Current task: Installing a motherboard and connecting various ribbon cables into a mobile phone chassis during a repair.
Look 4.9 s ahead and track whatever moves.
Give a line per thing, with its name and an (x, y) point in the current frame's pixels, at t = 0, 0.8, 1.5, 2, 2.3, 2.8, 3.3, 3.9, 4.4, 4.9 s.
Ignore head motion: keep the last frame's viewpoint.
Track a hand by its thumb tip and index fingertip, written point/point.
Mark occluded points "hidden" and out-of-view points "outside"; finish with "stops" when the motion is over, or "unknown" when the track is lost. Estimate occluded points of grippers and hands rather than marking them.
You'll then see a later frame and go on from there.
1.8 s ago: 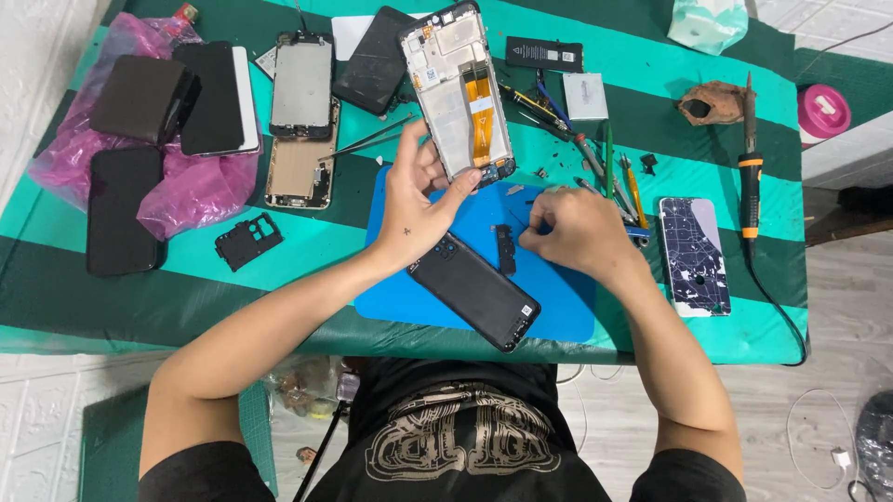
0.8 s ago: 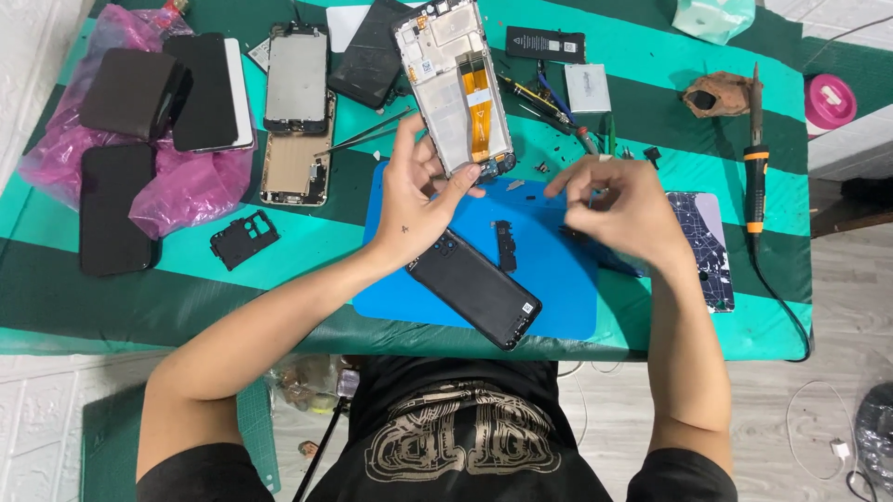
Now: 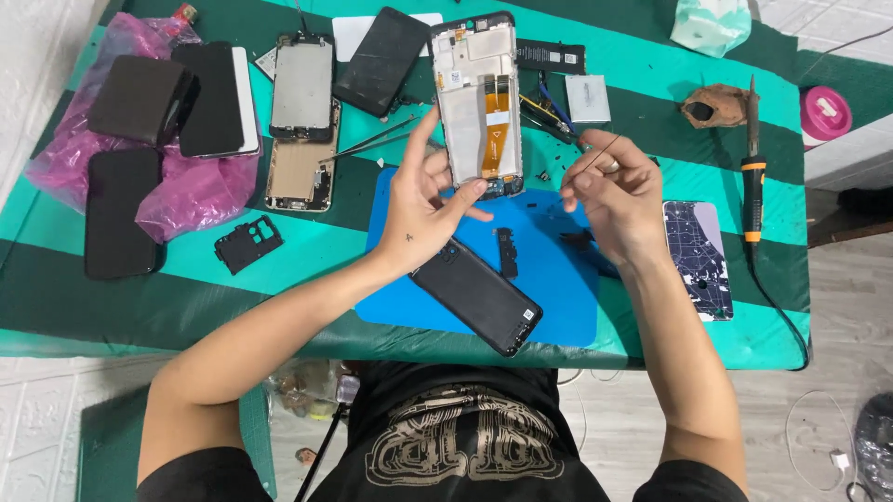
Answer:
phone chassis with orange ribbon cable: (477, 105) (495, 112) (504, 121) (503, 122) (502, 121) (506, 125) stops
thin black antenna cable: (594, 159) (588, 168) (570, 185) (569, 187) (565, 190) (564, 193) (560, 189) stops
left hand: (482, 185)/(439, 108) (491, 200)/(445, 108) (491, 212)/(454, 106) (493, 211)/(455, 108) (490, 209)/(454, 108) (492, 212)/(457, 111) (492, 213)/(460, 114) (495, 210)/(459, 118) (496, 211)/(460, 119) (496, 207)/(454, 111)
right hand: (576, 177)/(584, 138) (556, 178)/(564, 169) (540, 188)/(551, 172) (540, 186)/(550, 173) (538, 187)/(546, 176) (537, 191)/(537, 177) (537, 188)/(540, 176) (535, 192)/(541, 192) stops

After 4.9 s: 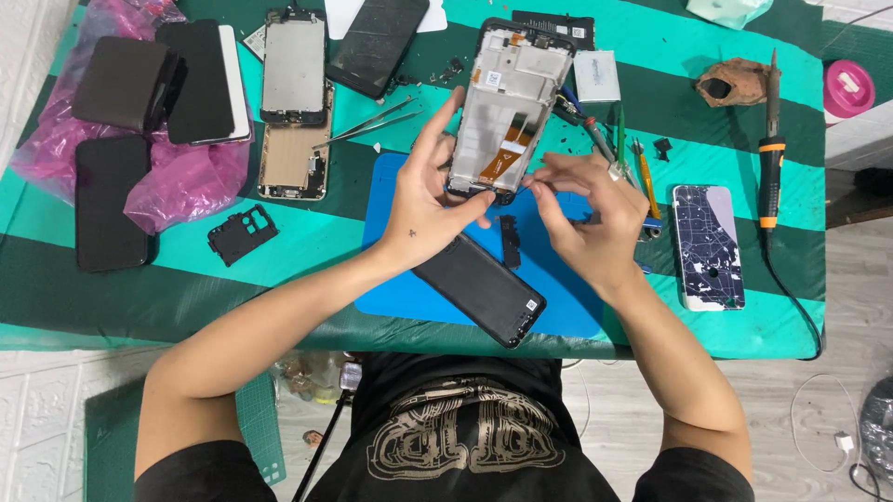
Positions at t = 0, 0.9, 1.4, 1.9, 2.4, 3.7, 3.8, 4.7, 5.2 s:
phone chassis with orange ribbon cable: (509, 110) (504, 103) (496, 102) (504, 106) (508, 111) (504, 113) (504, 114) (508, 120) (511, 128)
thin black antenna cable: (561, 173) (547, 189) (542, 179) (546, 192) (544, 195) (568, 175) (566, 173) (559, 195) (555, 189)
left hand: (498, 194)/(453, 91) (494, 195)/(473, 99) (489, 194)/(466, 103) (491, 196)/(471, 102) (491, 201)/(475, 105) (492, 192)/(480, 143) (491, 192)/(479, 142) (500, 199)/(482, 140) (502, 213)/(487, 136)
right hand: (534, 180)/(547, 174) (515, 203)/(520, 175) (513, 203)/(535, 161) (516, 187)/(513, 179) (522, 187)/(527, 166) (525, 184)/(532, 170) (526, 186)/(536, 170) (516, 191)/(527, 181) (517, 190)/(527, 183)

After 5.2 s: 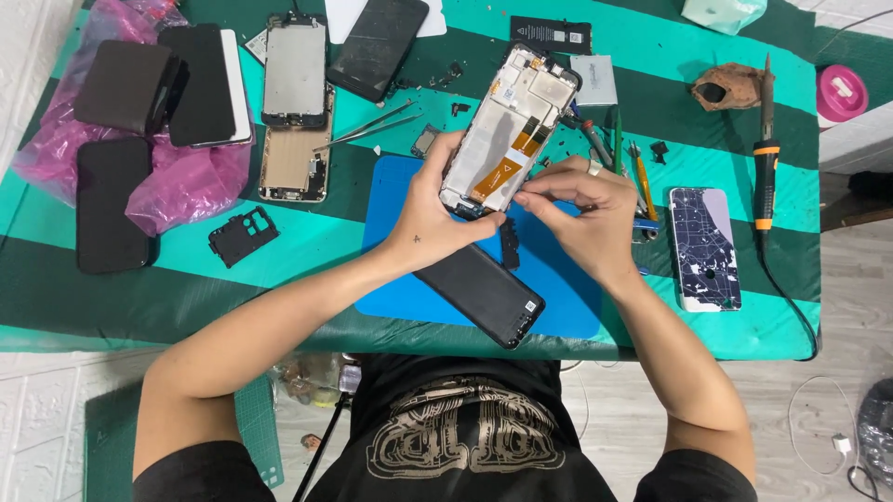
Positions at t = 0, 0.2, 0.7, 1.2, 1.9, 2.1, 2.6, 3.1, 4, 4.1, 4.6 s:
phone chassis with orange ribbon cable: (509, 131) (512, 133) (511, 134) (516, 138) (518, 146) (518, 147) (530, 154) (567, 132) (555, 152) (556, 152) (549, 157)
thin black antenna cable: (553, 191) (552, 194) (552, 193) (574, 172) (567, 170) (567, 170) hidden hidden hidden hidden hidden
blue motherboard with metal shields: (427, 141) (427, 141) (427, 141) (427, 141) (427, 141) (427, 141) (427, 141) (442, 149) (437, 147) (441, 140) (473, 138)
left hand: (501, 214)/(486, 139) (505, 215)/(488, 139) (496, 216)/(483, 140) (496, 219)/(487, 146) (502, 217)/(495, 170) (505, 219)/(497, 180) (519, 226)/(514, 168) (446, 166)/(430, 130) (429, 166)/(442, 117) (436, 148)/(441, 121) (448, 121)/(465, 130)
right hand: (516, 193)/(526, 185) (513, 194)/(526, 187) (519, 189)/(530, 185) (548, 172)/(556, 165) (558, 163)/(567, 163) (557, 164)/(566, 164) (564, 159)/(572, 158) (599, 134)/(604, 140) (586, 142)/(595, 145) stops

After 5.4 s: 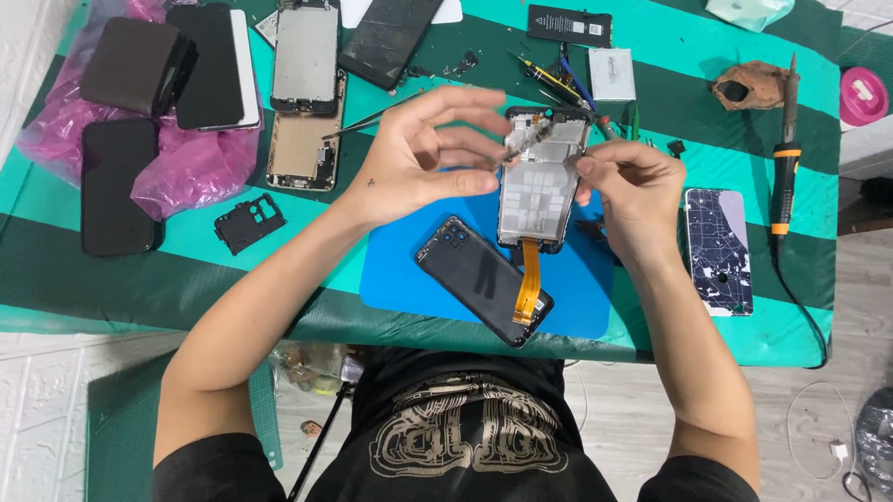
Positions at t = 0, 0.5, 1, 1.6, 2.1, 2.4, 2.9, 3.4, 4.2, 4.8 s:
blue motherboard with metal shields: (522, 138) (492, 138) (470, 107) (514, 139) (529, 140) stops
left hand: (493, 186)/(499, 102) (511, 192)/(498, 95) (445, 108)/(447, 61) (475, 129)/(478, 110) (484, 152)/(488, 139) (490, 157)/(492, 145) (490, 159)/(492, 148) (491, 156)/(490, 144) (498, 158)/(496, 107) (494, 161)/(501, 109)

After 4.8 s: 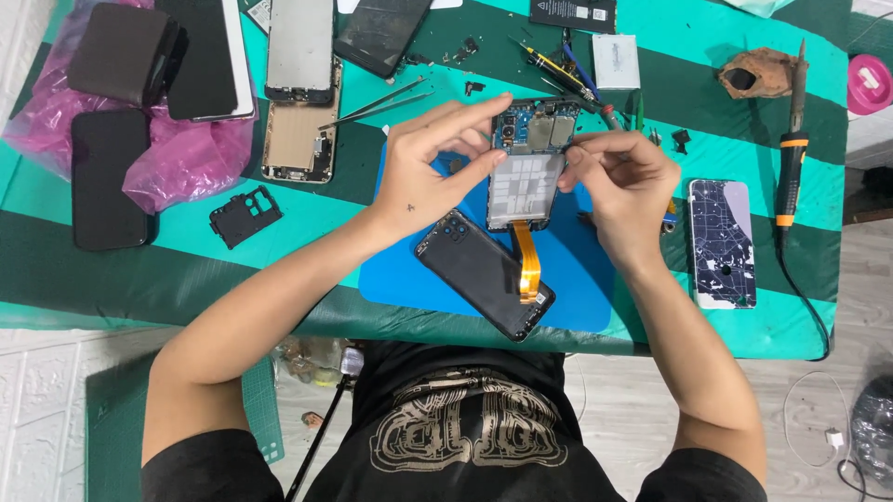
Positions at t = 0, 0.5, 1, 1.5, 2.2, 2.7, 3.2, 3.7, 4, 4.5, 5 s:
phone chassis with orange ribbon cable: (530, 165) (528, 174) (525, 179) (528, 182) (500, 168) (510, 191) (511, 195) (517, 190) (519, 191) (520, 191) (517, 182)
blue motherboard with metal shields: (536, 130) (534, 139) (532, 144) (536, 146) (505, 124) (521, 153) (520, 159) (528, 149) (529, 150) (531, 155) (531, 147)
left hand: (496, 152)/(504, 97) (500, 162)/(508, 108) (497, 162)/(505, 113) (502, 169)/(514, 118) (497, 147)/(482, 85) (503, 177)/(503, 114) (504, 180)/(504, 122) (504, 170)/(510, 110) (505, 169)/(511, 110) (505, 174)/(514, 120) (500, 170)/(515, 110)
right hand: (572, 148)/(577, 150) (564, 158)/(575, 158) (555, 169)/(569, 172) (561, 169)/(578, 170) (554, 173)/(574, 128) (541, 178)/(551, 169) (539, 183)/(555, 180) (537, 182)/(558, 168) (537, 177)/(562, 173) (544, 178)/(567, 175) (540, 180)/(569, 132)

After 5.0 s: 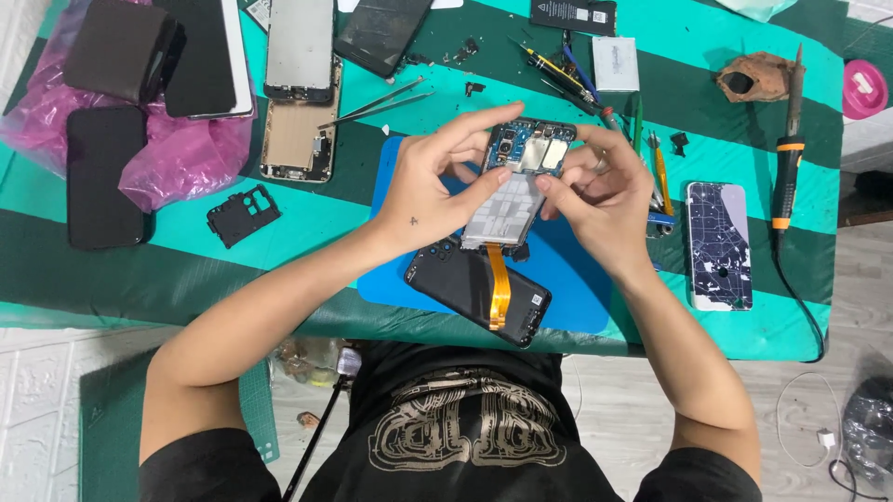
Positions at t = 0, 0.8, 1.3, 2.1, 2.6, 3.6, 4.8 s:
phone chassis with orange ribbon cable: (516, 183) (523, 187) (528, 194) (524, 201) (533, 196) (517, 215) (526, 215)
blue motherboard with metal shields: (530, 148) (537, 158) (539, 173) (538, 185) (546, 175) (532, 185) (538, 177)
left hand: (499, 170)/(515, 110) (513, 183)/(527, 121) (518, 204)/(537, 157) (522, 210)/(545, 182) (521, 189)/(540, 141) (512, 183)/(524, 152) (517, 197)/(535, 142)
right hand: (540, 181)/(568, 133) (547, 175)/(574, 146) (554, 177)/(575, 150) (557, 194)/(561, 166) (540, 192)/(612, 116) (544, 195)/(559, 146) (545, 190)/(552, 151)

